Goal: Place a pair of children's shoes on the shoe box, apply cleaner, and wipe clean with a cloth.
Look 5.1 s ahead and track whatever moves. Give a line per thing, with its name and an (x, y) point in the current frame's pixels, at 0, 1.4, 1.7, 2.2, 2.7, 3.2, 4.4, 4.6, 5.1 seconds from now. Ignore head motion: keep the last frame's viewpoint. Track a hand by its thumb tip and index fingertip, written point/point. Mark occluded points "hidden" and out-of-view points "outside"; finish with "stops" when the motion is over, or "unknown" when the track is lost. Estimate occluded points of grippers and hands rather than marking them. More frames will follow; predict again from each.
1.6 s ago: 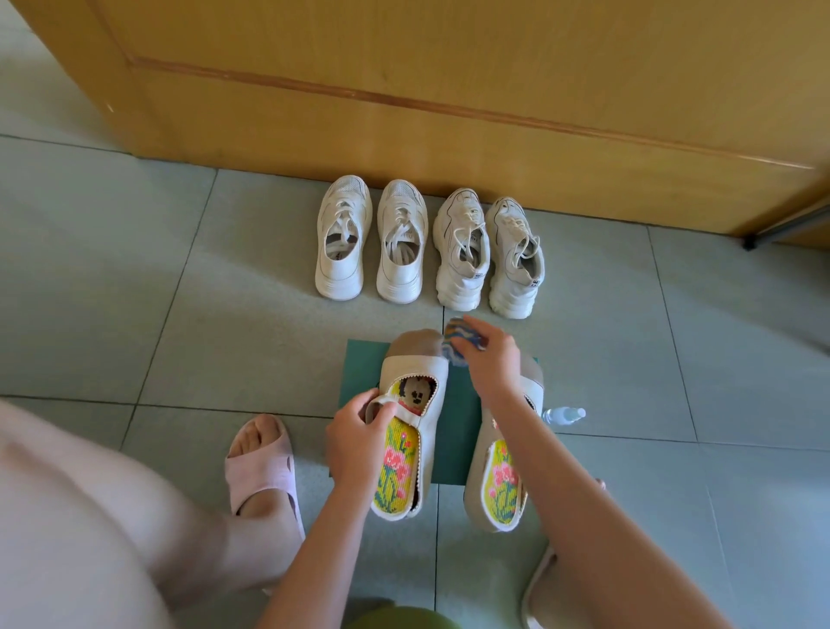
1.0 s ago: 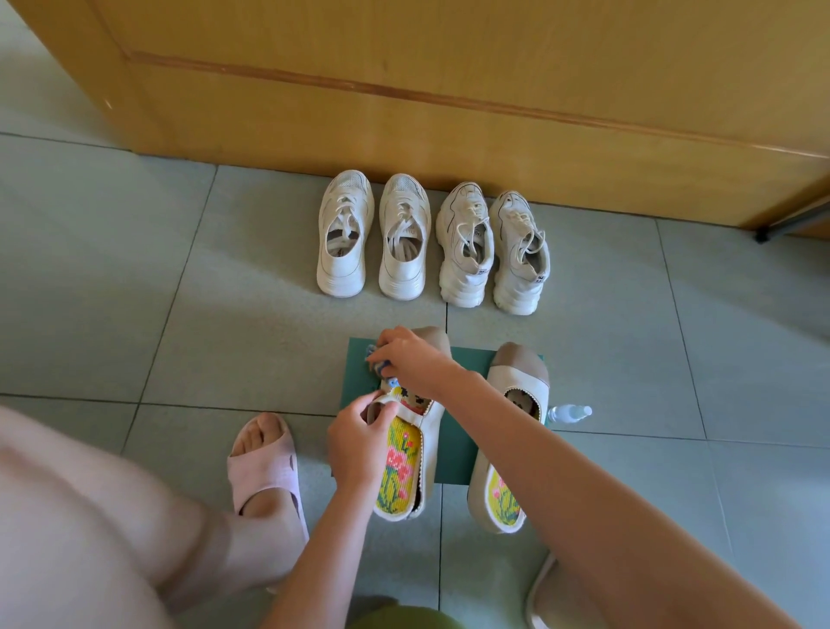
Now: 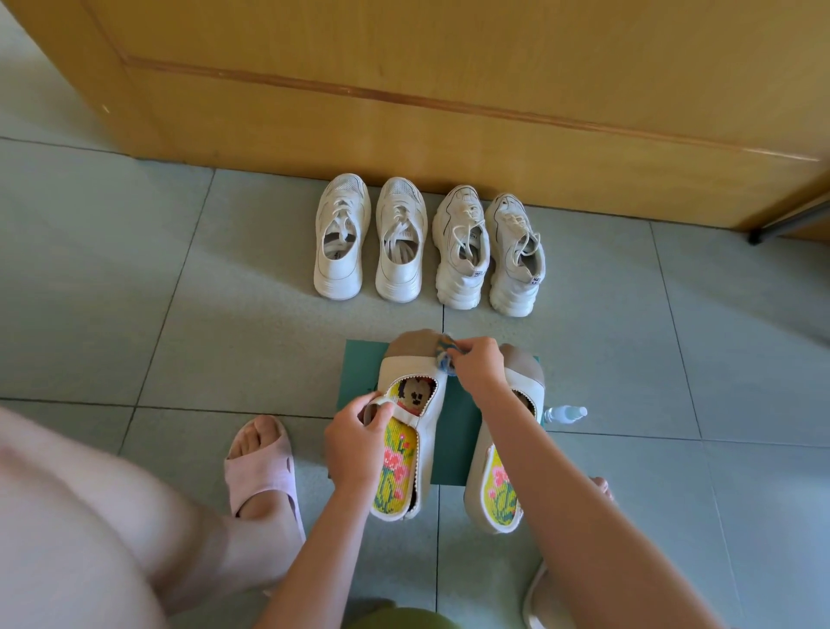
blue and white striped cloth: (447, 355) (420, 493) (421, 524) (453, 427) (391, 336) (443, 329) (373, 396) (354, 403) (367, 445)
left hand: (388, 396)/(376, 391) (376, 400)/(369, 392) (380, 400)/(373, 393) (373, 367)/(367, 367) (393, 325)/(387, 317) (444, 326)/(448, 316) (375, 387)/(380, 392) (351, 390)/(349, 388) (365, 435)/(370, 440)
right hand: (457, 352)/(448, 358) (424, 494)/(416, 487) (417, 522)/(411, 512) (454, 435)/(454, 411) (424, 378)/(454, 354) (381, 399)/(446, 368) (386, 403)/(440, 370) (391, 407)/(440, 372) (404, 443)/(438, 405)

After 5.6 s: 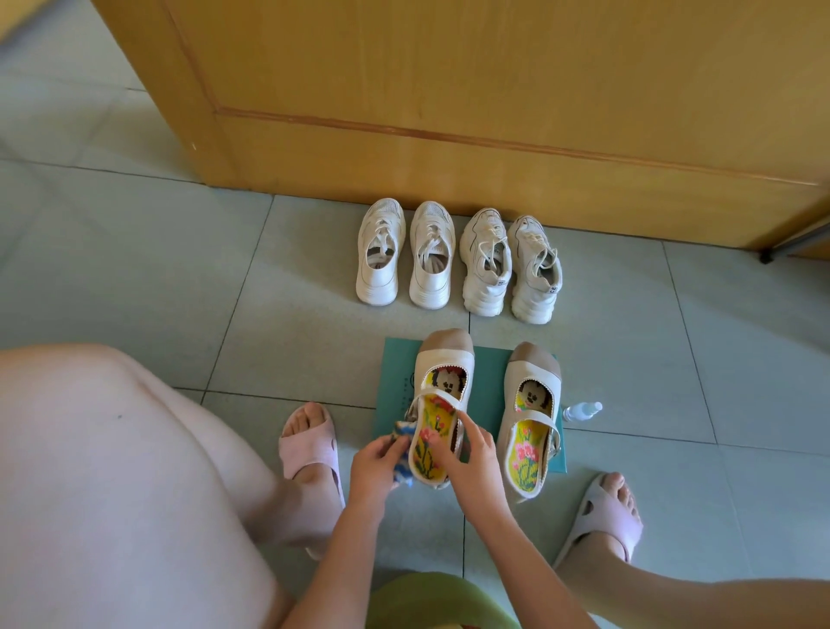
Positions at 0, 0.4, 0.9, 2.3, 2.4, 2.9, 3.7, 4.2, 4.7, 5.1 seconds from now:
blue and white striped cloth: (403, 451) (404, 448) (412, 457) (391, 437) (386, 417) (402, 412) (383, 409) stops
left hand: (405, 438)/(410, 443) (409, 436)/(412, 438) (415, 445)/(415, 446) (388, 429)/(391, 432) (383, 405)/(378, 405) (392, 403)/(385, 393) (431, 434)/(421, 434) (425, 434)/(418, 433) (417, 432)/(413, 429) (419, 431)/(413, 429)
right hand: (430, 434)/(456, 408) (417, 454)/(457, 460) (428, 472)/(454, 465) (460, 469)/(468, 465) (461, 462)/(469, 460) (460, 459)/(466, 456) (452, 445)/(457, 450) (453, 442)/(469, 429) (454, 439)/(468, 433) (452, 449)/(464, 430)

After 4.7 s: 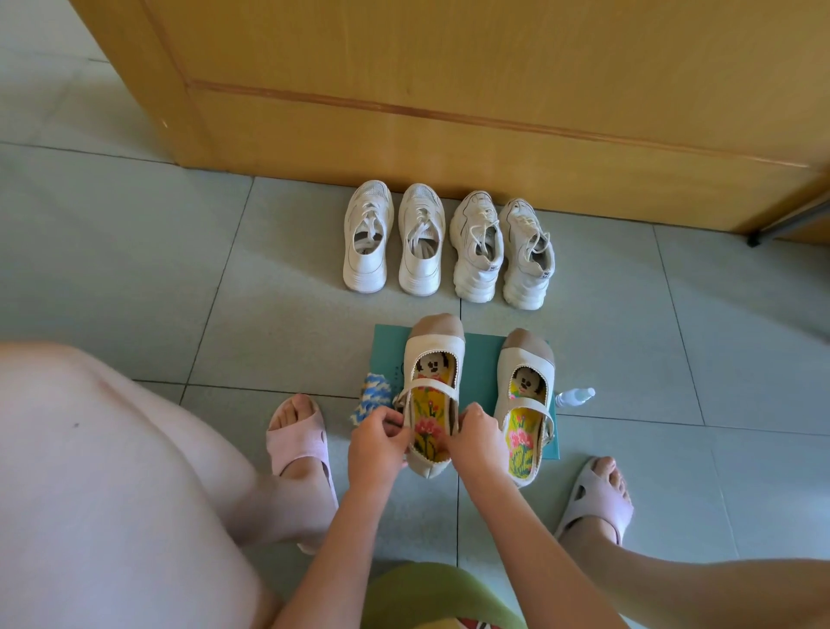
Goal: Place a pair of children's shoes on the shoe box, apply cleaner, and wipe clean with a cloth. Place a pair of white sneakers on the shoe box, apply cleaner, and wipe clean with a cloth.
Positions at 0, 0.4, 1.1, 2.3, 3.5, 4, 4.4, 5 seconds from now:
cream children's shoe with brown toe (left foot): (432, 392) (432, 391) (430, 392) (433, 392) (433, 392) (434, 387) (440, 383) (537, 268)
cream children's shoe with brown toe (right foot): (524, 406) (524, 406) (524, 406) (531, 407) (528, 406) (520, 404) (501, 398) (589, 286)
yellow floral insole (left foot): (431, 418) (429, 417) (426, 418) (575, 268) stops
yellow floral insole (right foot): (523, 437) (523, 437) (523, 437) (522, 430) (502, 429) (618, 274) stops
left hand: (409, 423)/(405, 420) (411, 423)/(405, 421) (411, 422)/(405, 419) (519, 443)/(507, 430) (510, 432)/(499, 413) (467, 408)/(408, 359) (464, 408)/(416, 354) (556, 286)/(519, 243)
right hand: (447, 430)/(462, 423) (446, 439)/(457, 420) (441, 431)/(461, 418) (530, 450)/(539, 458) (518, 430)/(557, 429) (495, 417)/(551, 388) (484, 404)/(530, 377) (574, 292)/(614, 273)

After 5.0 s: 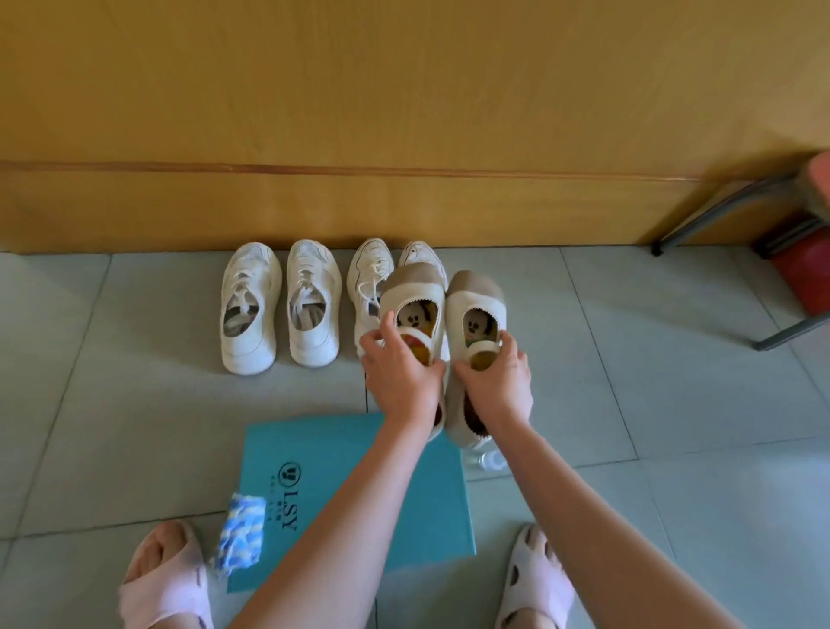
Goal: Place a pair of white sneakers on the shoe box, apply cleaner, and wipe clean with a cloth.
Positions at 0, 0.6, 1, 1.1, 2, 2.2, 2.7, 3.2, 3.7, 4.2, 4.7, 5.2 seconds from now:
cream children's shoe with brown toe (left foot): (414, 337) (484, 277) (475, 291) (475, 291) (477, 300) stops
cream children's shoe with brown toe (right foot): (476, 348) (526, 286) (517, 297) stops
small clear cleaner bottle: (490, 459) (490, 459) (490, 459) (490, 459) (490, 459) (490, 459) (490, 459) (490, 459) (490, 459) (490, 459) (483, 459) (451, 359)
white sneaker with dark piping (left foot): (371, 292) (371, 292) (371, 292) (371, 292) (378, 296) (377, 297) (379, 272) (334, 390) (320, 497) (322, 499) (324, 499) (320, 529)
white sneaker with dark piping (right foot): (423, 257) (423, 257) (423, 257) (423, 257) (432, 282) (428, 285) (433, 269) (413, 393) (403, 497) (409, 506) stops
left hand: (438, 355)/(389, 311) (502, 290)/(469, 266) (490, 304)/(457, 280) (492, 302)/(457, 281) (406, 293)/(352, 275) (404, 295)/(356, 279) (398, 276)/(362, 255) (366, 405)/(312, 369) (358, 516)/(299, 475) (356, 520)/(295, 475) (369, 519)/(294, 477) (378, 422)/(359, 377)
right hand: (460, 358)/(503, 327) (513, 290)/(539, 271) (507, 303)/(531, 282) (504, 303)/(532, 281) (406, 293)/(447, 272) (407, 296)/(448, 279) (424, 279)/(453, 271) (404, 399)/(439, 378) (381, 507)/(428, 482) (506, 468)/(527, 464) (485, 460)/(494, 446) (450, 351)/(451, 353)

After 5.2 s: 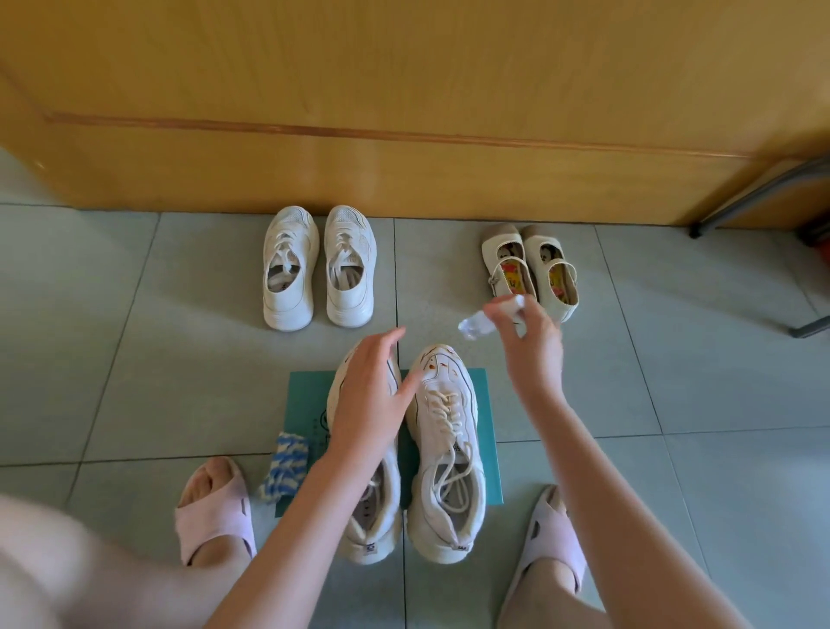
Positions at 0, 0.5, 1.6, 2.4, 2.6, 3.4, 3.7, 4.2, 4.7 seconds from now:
small clear cleaner bottle: (490, 318) (466, 326) (462, 326) (422, 308) (436, 306) (492, 297) (525, 402) (510, 424) (502, 423)
left hand: (423, 367)/(405, 326) (430, 354)/(416, 345) (363, 399)/(351, 388) (366, 402)/(341, 398) (368, 401)/(342, 399) (367, 400)/(338, 389) (371, 403)/(347, 394) (336, 395)/(331, 386) (299, 446)/(279, 438)
right hand: (492, 307)/(492, 310) (475, 301)/(455, 310) (449, 322)/(461, 345) (403, 300)/(422, 325) (371, 316)/(386, 332) (475, 296)/(482, 298) (518, 399)/(521, 389) (504, 438)/(513, 406) (505, 359)/(487, 337)

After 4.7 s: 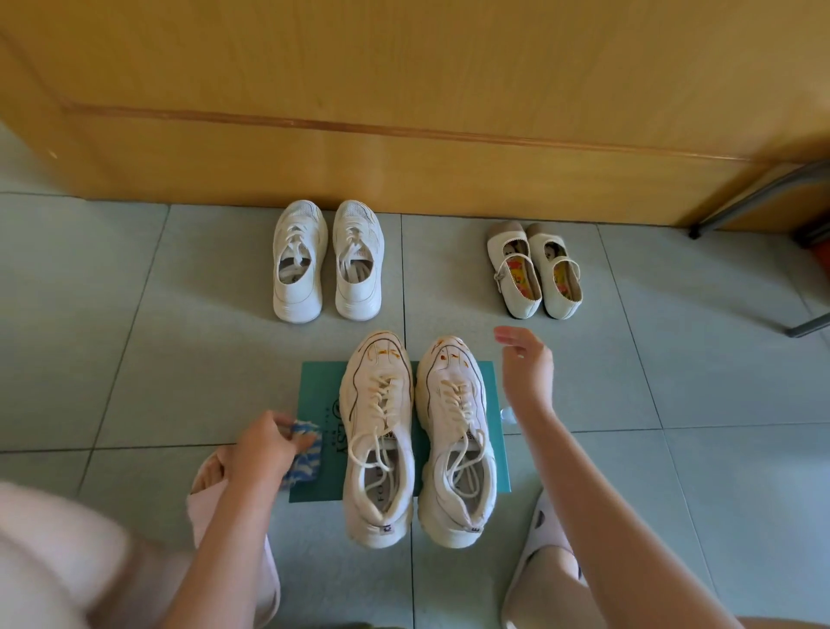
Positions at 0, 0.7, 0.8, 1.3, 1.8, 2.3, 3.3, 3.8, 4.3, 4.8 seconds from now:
blue and white striped cloth: (303, 453) (396, 341) (407, 344) (486, 326) (451, 333) (461, 368) (471, 360) (464, 322) (444, 361) (446, 337)
left hand: (312, 434)/(292, 426) (385, 323)/(380, 314) (393, 332)/(382, 327) (447, 344)/(452, 350) (474, 405)/(429, 379) stops
right hand: (516, 351)/(497, 330) (408, 328)/(406, 331) (418, 331)/(420, 331) (483, 321)/(483, 321) (457, 328)/(449, 316) (468, 369)/(461, 361) (465, 355)/(467, 348) (458, 319)/(461, 299) (446, 360)/(435, 350) (450, 329)/(446, 329)

